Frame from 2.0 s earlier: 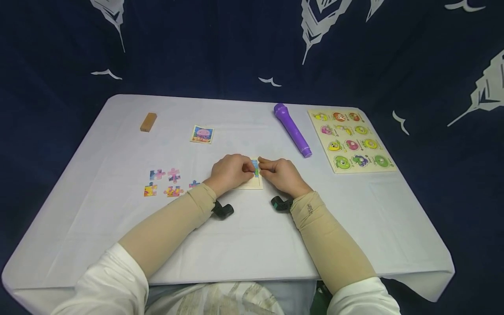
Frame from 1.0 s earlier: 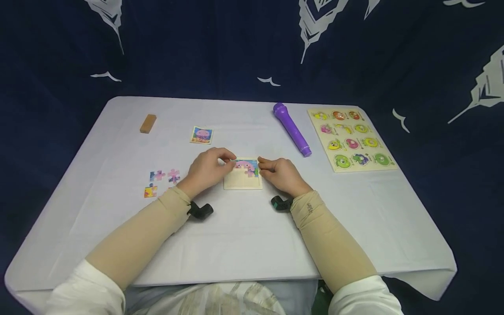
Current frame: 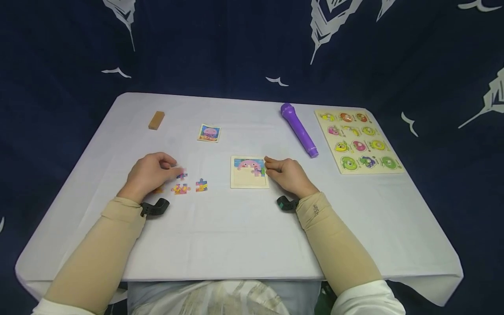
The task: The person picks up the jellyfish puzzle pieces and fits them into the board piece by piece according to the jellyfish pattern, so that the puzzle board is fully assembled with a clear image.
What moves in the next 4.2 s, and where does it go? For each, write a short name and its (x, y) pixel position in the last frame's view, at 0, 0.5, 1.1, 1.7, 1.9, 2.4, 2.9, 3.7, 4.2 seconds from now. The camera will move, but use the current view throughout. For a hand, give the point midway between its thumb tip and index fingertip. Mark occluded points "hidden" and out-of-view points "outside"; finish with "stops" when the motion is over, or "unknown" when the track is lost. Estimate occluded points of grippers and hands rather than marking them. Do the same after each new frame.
pink jellyfish center puzzle piece: (183, 173) (181, 172) (183, 170) (187, 169) (188, 169) (194, 165) (205, 162) (247, 169) (250, 171)
left hand: (183, 168) (185, 174) (184, 167) (189, 163) (191, 162) (195, 159) (208, 156) (250, 165) (253, 166)

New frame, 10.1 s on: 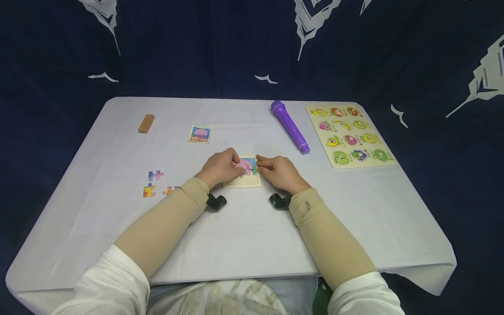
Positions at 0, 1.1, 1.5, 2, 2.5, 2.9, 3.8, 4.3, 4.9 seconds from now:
blue and pink edge puzzle piece: (156, 176) (156, 176) (156, 176) (156, 176) (156, 176) (155, 175) (165, 171) (196, 174) (229, 170)
left hand: (246, 167) (246, 163) (246, 166) (237, 152) (146, 155) (157, 174) (166, 166) (197, 171) (232, 166)

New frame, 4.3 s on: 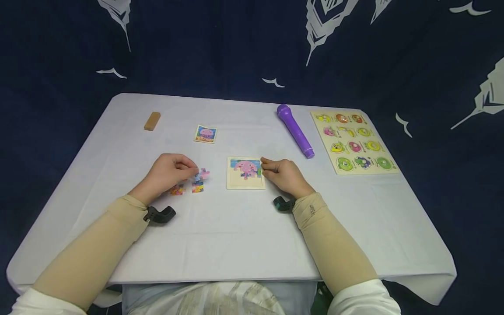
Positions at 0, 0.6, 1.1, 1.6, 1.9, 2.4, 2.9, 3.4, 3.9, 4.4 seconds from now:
blue and pink edge puzzle piece: (202, 174) (234, 171) stops
left hand: (202, 171) (237, 167) (240, 168) (241, 166) (241, 167) (241, 167) (241, 167) (233, 161) (198, 171) (200, 189)

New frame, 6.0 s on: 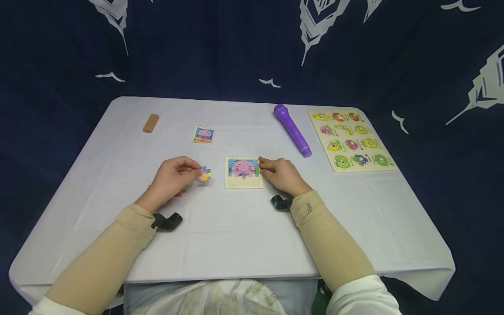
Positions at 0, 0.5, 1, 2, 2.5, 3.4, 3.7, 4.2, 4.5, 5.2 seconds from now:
blue, yellow and orange corner puzzle piece: (205, 174) (217, 173) (248, 175) (254, 179) stops
left hand: (207, 171) (219, 169) (250, 173) (257, 177) (258, 172) stops

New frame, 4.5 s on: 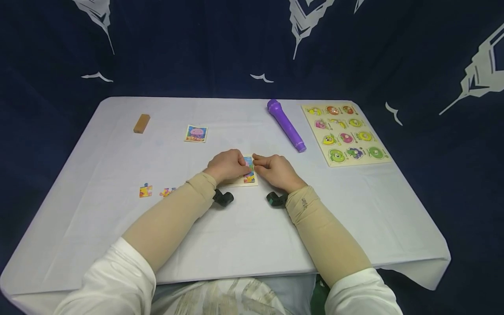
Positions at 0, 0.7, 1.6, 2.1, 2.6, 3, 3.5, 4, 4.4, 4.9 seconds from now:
left hand: (251, 168) (252, 168) (252, 169) (254, 170) (253, 170) (251, 169) (250, 168) (251, 162) (212, 156) (176, 181)

